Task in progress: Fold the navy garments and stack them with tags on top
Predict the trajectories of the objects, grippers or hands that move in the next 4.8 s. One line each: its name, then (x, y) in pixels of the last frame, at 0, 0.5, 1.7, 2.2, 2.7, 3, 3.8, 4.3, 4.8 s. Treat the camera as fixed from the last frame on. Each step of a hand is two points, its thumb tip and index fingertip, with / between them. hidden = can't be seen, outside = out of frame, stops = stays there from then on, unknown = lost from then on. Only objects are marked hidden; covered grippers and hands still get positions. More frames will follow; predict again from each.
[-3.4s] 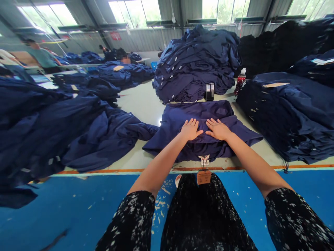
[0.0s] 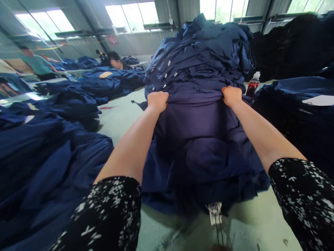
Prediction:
navy garment with brown hang tag: (201, 143) (202, 148) (218, 173) (210, 166) (215, 172) (215, 172) (214, 174) stops
right hand: (223, 98)/(224, 93) (234, 113)/(236, 110) (240, 174)/(239, 165) (234, 161)/(233, 148) (213, 184)/(208, 167) (212, 186)/(208, 170) (217, 188)/(212, 181) (219, 189)/(213, 185) (216, 190)/(213, 185)

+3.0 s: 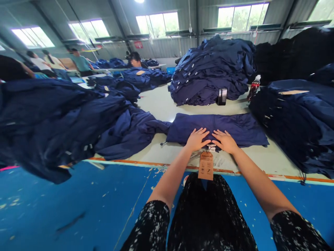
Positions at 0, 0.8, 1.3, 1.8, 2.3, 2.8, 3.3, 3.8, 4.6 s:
left hand: (209, 141)/(209, 133) (209, 141)/(209, 139) (205, 139)/(207, 141) (203, 139)/(206, 141) (209, 147)/(206, 143) (208, 143)/(207, 143) (207, 140)/(205, 142) (206, 140)/(204, 142) (208, 144)/(209, 145)
right hand: (213, 141)/(211, 135) (215, 141)/(213, 140) (216, 141)/(213, 140) (214, 141)/(213, 140) (215, 140)/(214, 141) (213, 143)/(213, 145) (215, 140)/(216, 140) (230, 128)/(237, 116) (217, 141)/(213, 143)

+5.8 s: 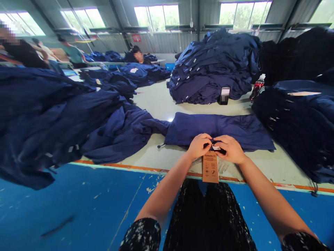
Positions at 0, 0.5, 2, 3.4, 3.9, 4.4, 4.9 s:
left hand: (210, 145)/(211, 147) (210, 146)/(212, 147) (212, 147)/(214, 147) (212, 144)/(213, 144) (208, 145)/(211, 145) (208, 142)/(209, 136) (191, 125)/(187, 117)
right hand: (216, 149)/(214, 148) (216, 146)/(214, 148) (217, 146)/(218, 149) (220, 140)/(218, 140) (221, 145)/(218, 144) (220, 142)/(219, 136) (236, 127)/(238, 120)

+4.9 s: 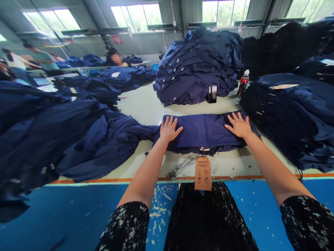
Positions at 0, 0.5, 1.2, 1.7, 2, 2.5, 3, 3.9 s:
navy garment with brown hang tag: (206, 132) (206, 132) (206, 130) (209, 121) (210, 133) (206, 147) (208, 147) (206, 143)
left hand: (181, 127)/(177, 120) (179, 130)/(178, 124) (183, 148)/(185, 145) (176, 116)/(179, 114) (173, 102)/(174, 104) (193, 130)/(195, 124) (204, 143)/(203, 132) (184, 145)/(176, 137)
right hand: (226, 125)/(228, 117) (228, 129)/(229, 124) (229, 145)/(222, 140) (237, 114)/(231, 108) (235, 100)/(230, 102) (215, 130)/(211, 124) (212, 138)/(213, 128) (225, 135)/(224, 127)

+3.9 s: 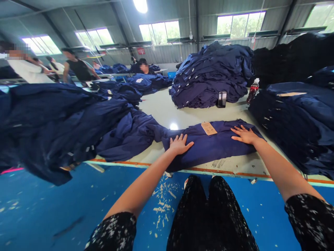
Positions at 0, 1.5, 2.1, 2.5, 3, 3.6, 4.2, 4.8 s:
navy garment with brown hang tag: (213, 143) (217, 141) (221, 137) (220, 137) (212, 136) (215, 137) stops
left hand: (193, 141)/(187, 135) (204, 131)/(200, 129) (176, 126)/(174, 125) (176, 121)/(175, 121) (173, 127)/(172, 126) (179, 122)/(175, 124) (205, 133)/(208, 132) (206, 142)/(210, 138)
right hand: (232, 137)/(231, 129) (225, 149)/(218, 145) (227, 145)/(225, 138) (227, 146)/(225, 139) (237, 141)/(238, 134) (262, 137)/(267, 139) (214, 139)/(219, 140) (218, 128)/(219, 128)

